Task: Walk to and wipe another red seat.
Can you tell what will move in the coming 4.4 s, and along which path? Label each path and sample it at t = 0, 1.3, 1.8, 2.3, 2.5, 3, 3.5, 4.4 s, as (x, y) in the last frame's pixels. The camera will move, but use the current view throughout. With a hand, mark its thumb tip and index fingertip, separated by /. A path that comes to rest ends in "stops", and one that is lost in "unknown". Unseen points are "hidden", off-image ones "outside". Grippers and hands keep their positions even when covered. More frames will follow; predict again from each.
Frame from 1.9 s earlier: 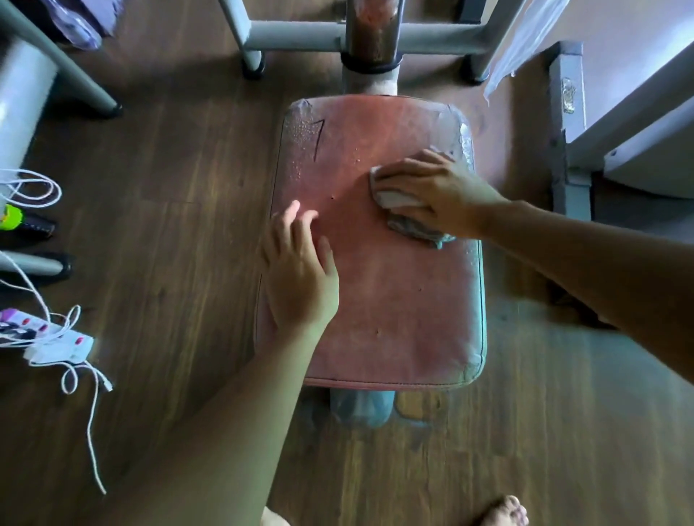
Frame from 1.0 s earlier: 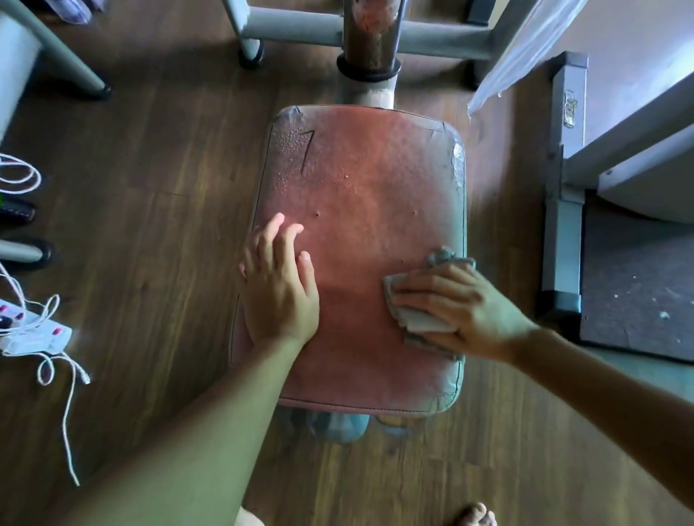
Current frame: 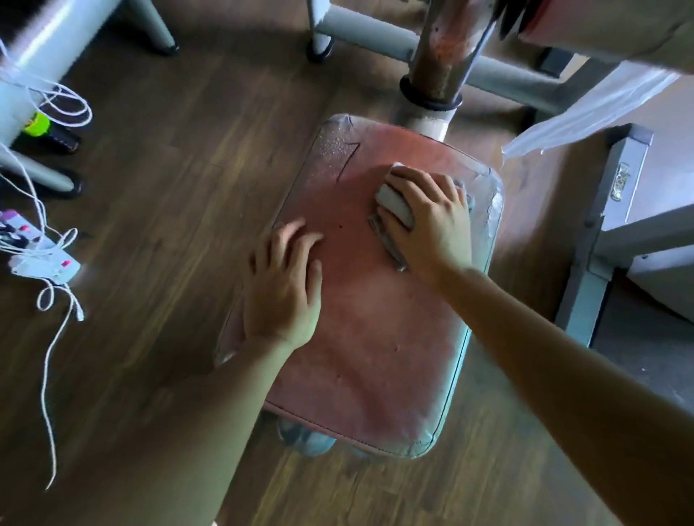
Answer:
grey cleaning cloth: (403, 212) (346, 209) (364, 211) (385, 253) (389, 307) (332, 383) (266, 486) (228, 411)
left hand: (312, 262)/(316, 241) (308, 260)/(310, 240) (308, 261)/(310, 241) (309, 258)/(311, 238) (313, 258)/(316, 238) (306, 309)/(315, 290) (289, 328)/(303, 319) (256, 319)/(283, 323)
right hand: (380, 203)/(388, 179) (327, 218)/(317, 197) (345, 218)/(335, 195) (363, 251)/(367, 224) (376, 299)/(392, 276) (314, 371)/(341, 352) (259, 479)/(279, 463) (225, 398)/(237, 395)

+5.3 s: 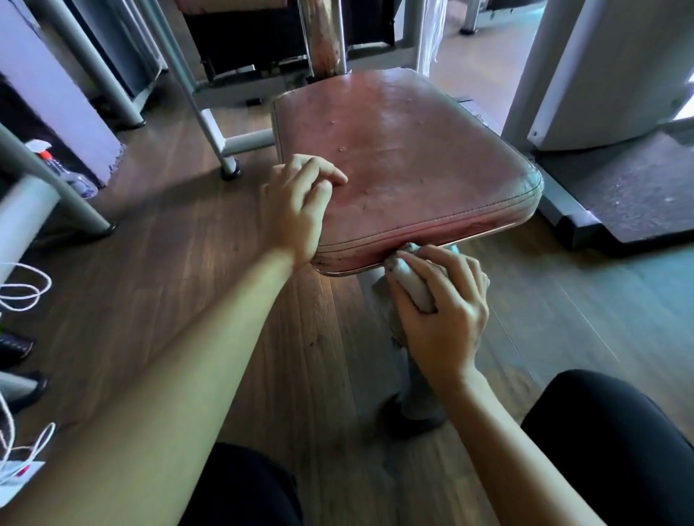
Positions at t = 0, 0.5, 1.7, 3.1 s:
grey cleaning cloth: (409, 287) (428, 275) (529, 238) (472, 259)
left hand: (321, 181)/(344, 186) (317, 180)/(341, 182) (354, 172)/(355, 180) (350, 172)/(352, 183)
right hand: (399, 263)/(408, 257) (419, 251)/(426, 248) (536, 210)/(537, 213) (461, 238)/(466, 232)

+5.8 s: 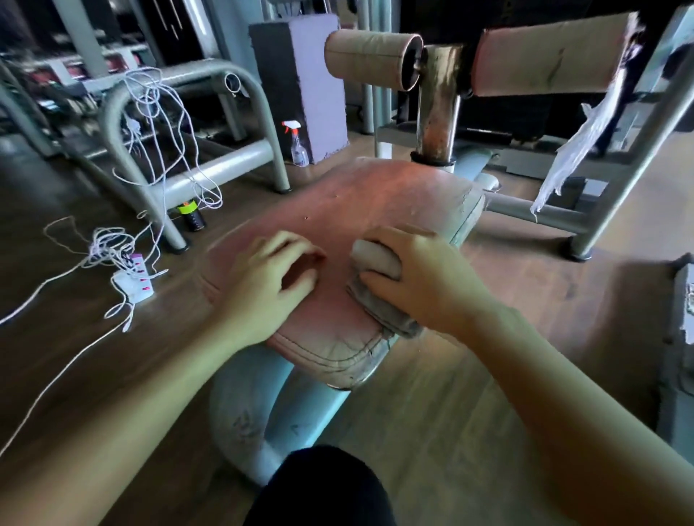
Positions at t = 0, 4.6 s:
grey cleaning cloth: (380, 278) (462, 281)
left hand: (316, 268)/(322, 256) (336, 263)/(328, 239)
right hand: (364, 267)/(361, 246) (460, 260)/(462, 254)

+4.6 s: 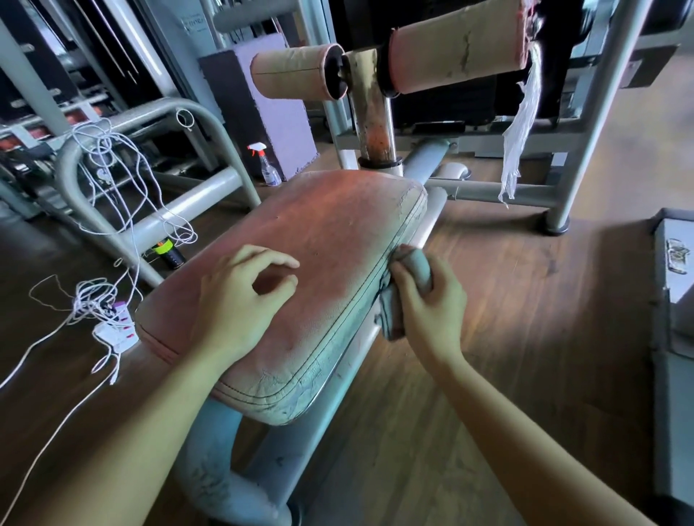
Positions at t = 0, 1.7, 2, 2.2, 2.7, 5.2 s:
grey cleaning cloth: (403, 286) (366, 256) (414, 268) (429, 223) (438, 209) (389, 176)
right hand: (398, 266)/(399, 259) (362, 242)/(356, 232) (406, 256)/(399, 236) (423, 212)/(424, 192) (439, 197)/(439, 188) (372, 171)/(374, 174)

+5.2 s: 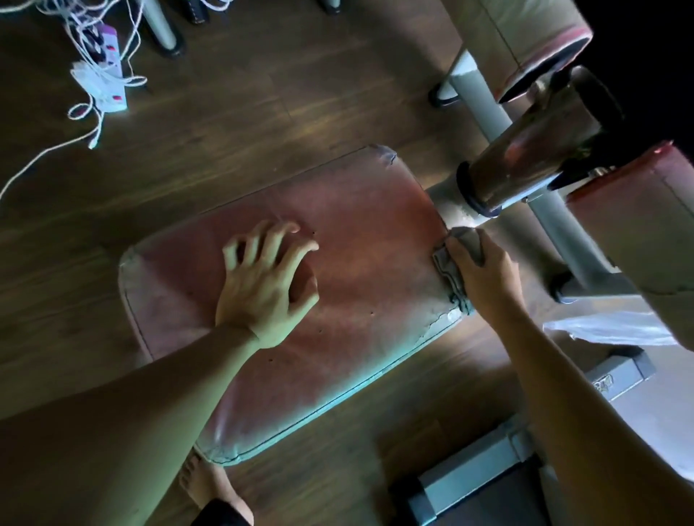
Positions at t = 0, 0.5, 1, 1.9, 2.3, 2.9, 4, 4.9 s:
grey cleaning cloth: (458, 264) (427, 218) (416, 197) (397, 172) (394, 168) (408, 257) (362, 321) (277, 270)
right hand: (450, 240)/(449, 241) (419, 188)/(426, 197) (407, 168)/(418, 179) (385, 146)/(399, 155) (388, 138)/(397, 147) (379, 272)/(404, 237) (328, 309)/(363, 299) (241, 300)/(271, 296)

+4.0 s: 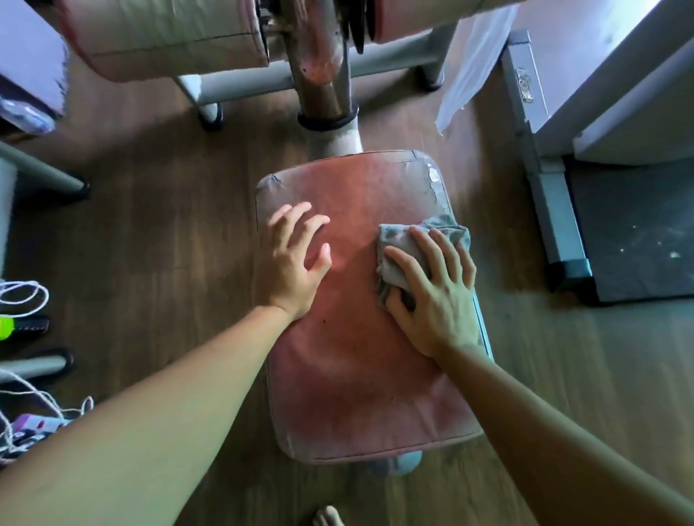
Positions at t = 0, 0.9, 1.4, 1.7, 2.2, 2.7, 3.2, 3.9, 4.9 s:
grey cleaning cloth: (414, 255) (347, 313) (333, 345) (342, 323) (327, 333) (295, 357) (257, 434) (261, 433) (259, 423)
left hand: (321, 244)/(321, 221) (315, 253)/(329, 230) (360, 342)/(327, 323) (368, 339)/(371, 288) (337, 351)/(333, 324) (301, 364)/(305, 347) (270, 440)/(263, 423) (276, 441)/(270, 426) (271, 431)/(269, 413)
right hand: (393, 282)/(395, 249) (362, 354)/(369, 325) (417, 366)/(399, 351) (390, 378)/(375, 366) (387, 380)/(376, 366) (350, 397)/(359, 371) (319, 402)/(327, 365) (316, 408)/(323, 372) (289, 314)/(285, 296)

